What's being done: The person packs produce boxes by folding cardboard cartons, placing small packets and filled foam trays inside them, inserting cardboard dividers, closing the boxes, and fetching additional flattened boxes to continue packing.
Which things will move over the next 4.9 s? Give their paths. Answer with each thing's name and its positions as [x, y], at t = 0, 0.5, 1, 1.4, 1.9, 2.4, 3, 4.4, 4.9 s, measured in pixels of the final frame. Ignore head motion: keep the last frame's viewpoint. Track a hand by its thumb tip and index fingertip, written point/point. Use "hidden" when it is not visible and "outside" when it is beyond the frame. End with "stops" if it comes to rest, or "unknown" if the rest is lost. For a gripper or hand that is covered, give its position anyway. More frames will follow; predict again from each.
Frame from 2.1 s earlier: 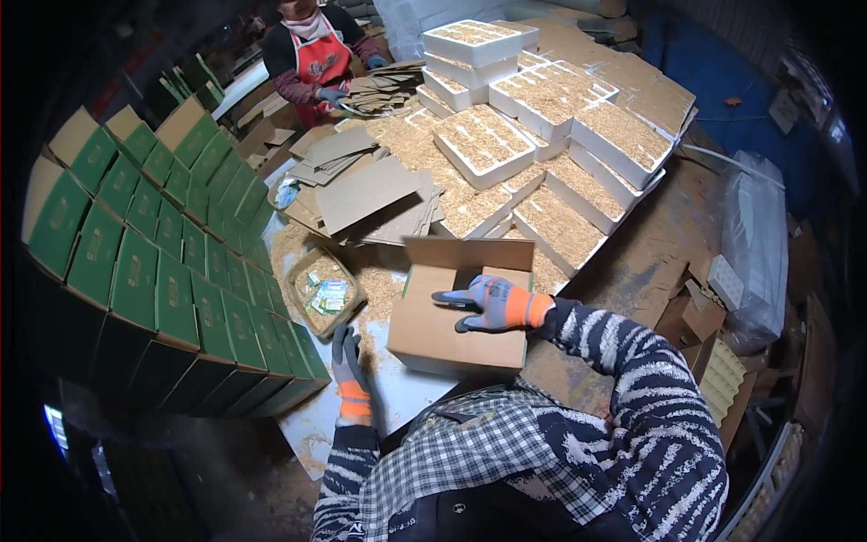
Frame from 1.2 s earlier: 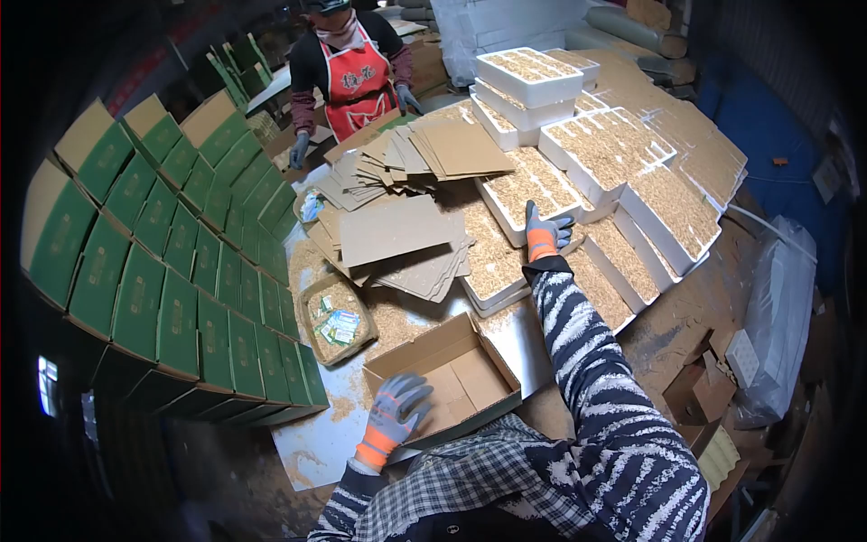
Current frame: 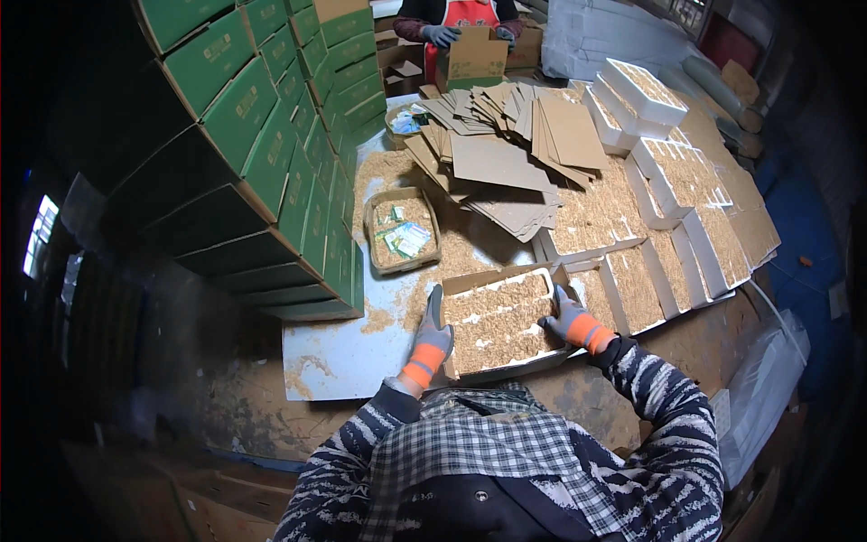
green cardboard carton: [504, 328] [514, 321] [514, 321] [514, 321] [497, 341] [360, 361] [320, 351] stops
filled white foam tray: [501, 322] [516, 308] [516, 308] hidden hidden hidden hidden hidden hidden
cardboard divider sheet: [499, 163] [493, 157] [499, 290] [515, 325] [322, 368] stops
small printed packet: hidden hidden [389, 248] [493, 347] [347, 362] stops
left hand: [452, 320]/[434, 288] [434, 277]/[426, 261] [404, 256]/[402, 254] [472, 354]/[471, 347] [470, 342]/[445, 321] [316, 427]/[313, 417] outside outside outside
right hand: [541, 320]/[554, 286] [525, 198]/[516, 162] [548, 334]/[532, 328] [549, 367]/[529, 352] [531, 353]/[544, 328] [414, 343]/[420, 313] [421, 357]/[416, 362] unknown

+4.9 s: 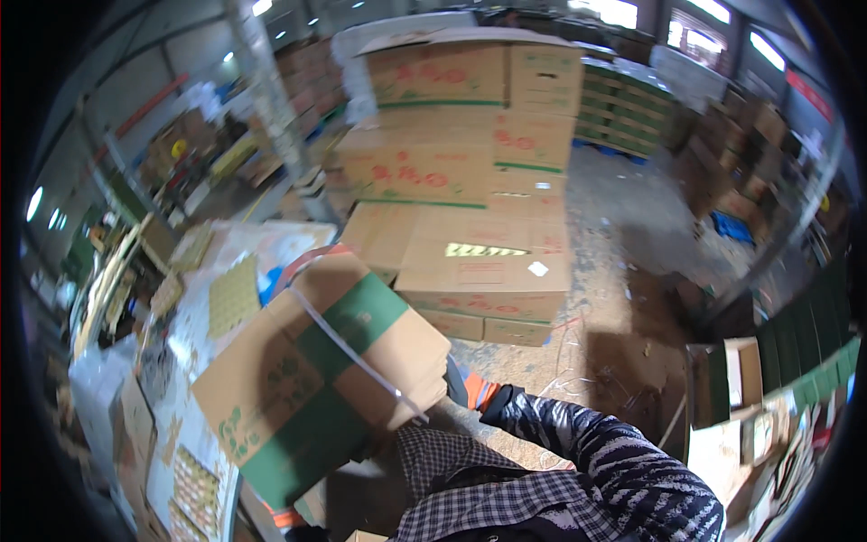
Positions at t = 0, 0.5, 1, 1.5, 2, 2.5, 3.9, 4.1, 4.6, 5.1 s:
bundle of flattened cartons: [322, 373] [675, 434] [696, 518] [737, 508] [731, 499] stops
green cardboard carton: hidden hidden hidden [708, 510] [688, 504] [747, 495] [733, 527] [726, 528] [723, 541] [741, 468]
left hand: [268, 453]/[259, 440] [542, 415]/[551, 398] [680, 438]/[685, 438] [715, 487]/[725, 487] [713, 491]/[727, 480] [765, 477]/[777, 462] [762, 500]/[765, 511] [751, 510]/[755, 524] [782, 455]/[784, 454] [742, 463]/[747, 472]
right hand: [436, 382]/[429, 355] [674, 482]/[688, 460] outside [702, 539]/[719, 538] [677, 515]/[699, 508] unknown

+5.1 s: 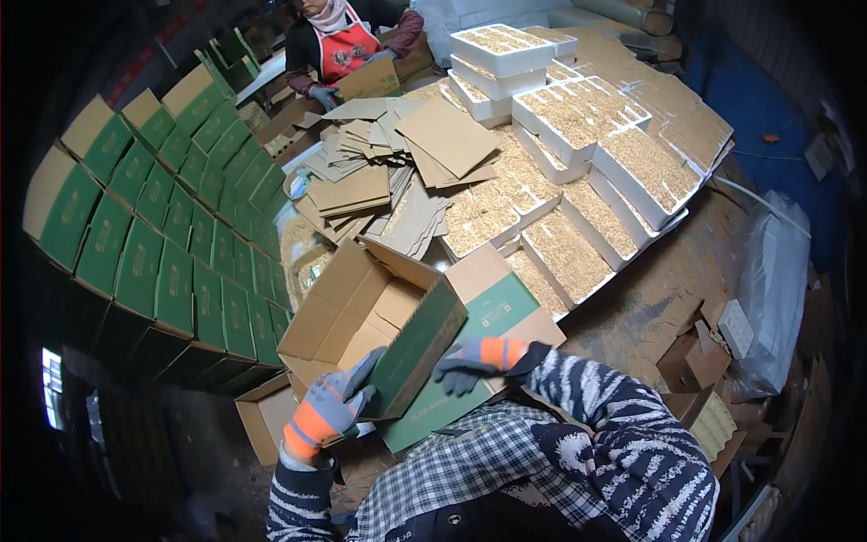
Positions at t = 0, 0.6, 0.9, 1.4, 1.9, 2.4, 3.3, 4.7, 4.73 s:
green cardboard carton: [373, 329] [371, 354] [364, 356] [362, 366] [402, 315] [412, 312] [407, 306] stops
filled white foam tray: [496, 201] [496, 201] [499, 201] [488, 213] [494, 165] [384, 293] [427, 317] hidden hidden
cardboard divider sheet: [448, 138] [448, 138] [448, 138] [448, 138] [448, 138] [448, 138] [452, 136] [393, 316] [393, 316]
left hand: [366, 397]/[372, 359] [299, 347]/[288, 318] [298, 350]/[293, 317] [297, 355]/[294, 319] [333, 319]/[322, 285] [345, 316]/[321, 286] [313, 302]/[311, 293] [350, 276]/[353, 267] [355, 277]/[358, 269]
right hand: [447, 357]/[442, 371] [497, 275]/[517, 258] [479, 223]/[528, 227] [507, 224]/[553, 215] [579, 172]/[578, 140] [423, 255]/[430, 205] [475, 170]/[457, 157] [387, 288]/[384, 266] [383, 289]/[384, 271]

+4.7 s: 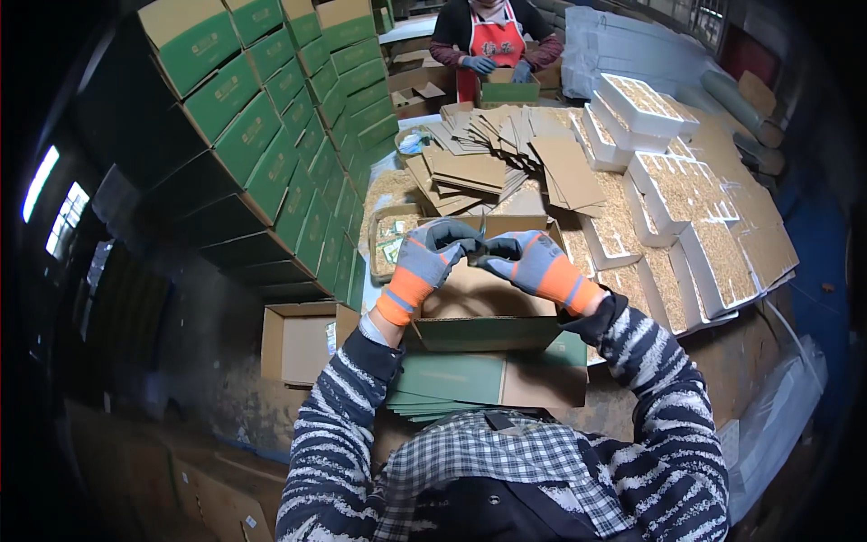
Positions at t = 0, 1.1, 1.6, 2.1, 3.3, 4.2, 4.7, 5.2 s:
green cardboard carton: [488, 291] [486, 286] [384, 322] [305, 345] [283, 329] stops
small printed packet: [481, 241] [290, 334] stops
green cardboard carton: hidden hidden hidden [479, 326] [475, 349] [487, 309] [489, 300] [429, 295]
left hand: [462, 243]/[468, 237] [453, 294]/[429, 267] [258, 356]/[245, 340] [292, 397]/[282, 380] [449, 331]/[449, 301] [470, 249]/[477, 227] [415, 255]/[426, 233] [417, 325]/[430, 286]
right hand: [487, 264]/[490, 249] [525, 299]/[537, 269] [464, 317]/[485, 260] [333, 347]/[350, 317] [517, 302]/[536, 242] [512, 353]/[517, 339] [507, 330]/[483, 292] [491, 342]/[496, 336]

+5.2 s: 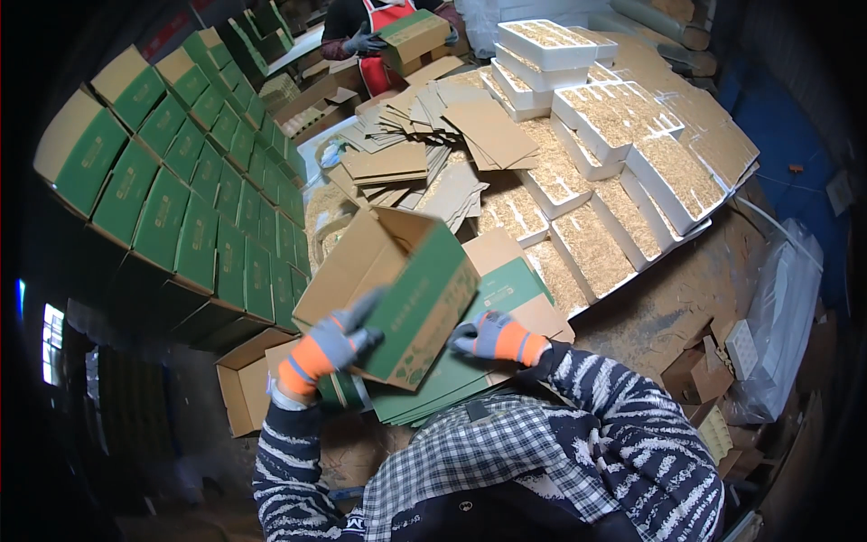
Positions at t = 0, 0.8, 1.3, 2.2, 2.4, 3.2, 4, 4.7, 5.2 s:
green cardboard carton: [389, 298] [406, 305] [397, 319] [477, 317] [456, 292] [456, 283] [456, 283] [454, 282] [375, 317]
filled white foam tray: [512, 217] [511, 226] [522, 218] [506, 224] [492, 247] [483, 316] [483, 316] hidden hidden
cardboard divider sheet: [493, 133] [493, 133] [493, 133] [493, 133] [493, 133] [510, 135] [457, 278] [445, 293] [445, 293]
small printed packet: hidden hidden hidden [332, 355] [332, 355] [347, 339] [333, 273] [451, 289] [451, 289]
left hand: [377, 335]/[379, 293] [338, 304]/[327, 269] [329, 317]/[324, 276] [398, 256]/[390, 238] [380, 274]/[381, 253] [361, 347]/[359, 346] [310, 281]/[291, 274] [407, 328]/[392, 307] [314, 377]/[304, 353]
right hand: [462, 327]/[466, 318] [533, 243]/[538, 233] [529, 219]/[553, 225] [542, 187]/[536, 173] [514, 218]/[509, 187] [527, 171]/[513, 143] [518, 272]/[515, 272] [509, 255]/[498, 229] [459, 295]/[442, 250]

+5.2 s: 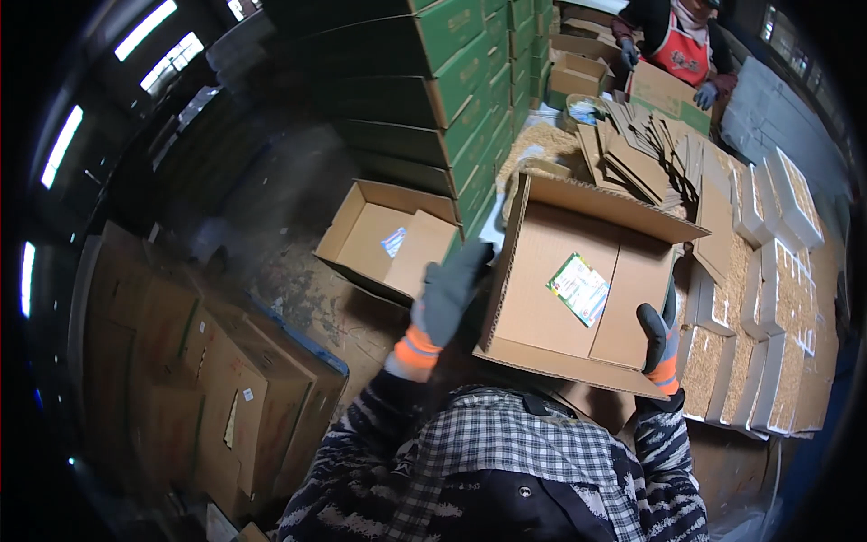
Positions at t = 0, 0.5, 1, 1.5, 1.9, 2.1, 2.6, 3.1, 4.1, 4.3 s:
green cardboard carton: [585, 287] [373, 230] [407, 223] stops
green cardboard carton: hidden [572, 311] [588, 333] [656, 323] [663, 308] [645, 322] [654, 344] [653, 318] [648, 319] [638, 319]
filled white foam tray: [700, 373] [700, 373] [700, 373] [700, 373] [700, 373] [700, 373] [700, 373] [700, 373] [711, 423] [760, 379]
left hand: [457, 278]/[462, 250] [351, 280]/[343, 266] [498, 343]/[507, 326] [590, 260]/[597, 233] [574, 202]/[579, 199] [604, 208]/[611, 191] [553, 234]/[562, 211] [583, 325]/[600, 306] [576, 283]/[592, 271] [585, 276]/[595, 252]
right hand: [636, 324]/[657, 282] [426, 253]/[465, 227] [524, 361]/[542, 325] [664, 305]/[704, 265] [667, 361]/[677, 351] [619, 348]/[624, 339] [624, 347]/[626, 304] [588, 367]/[586, 364] [678, 473]/[702, 468] [747, 447]/[761, 426]

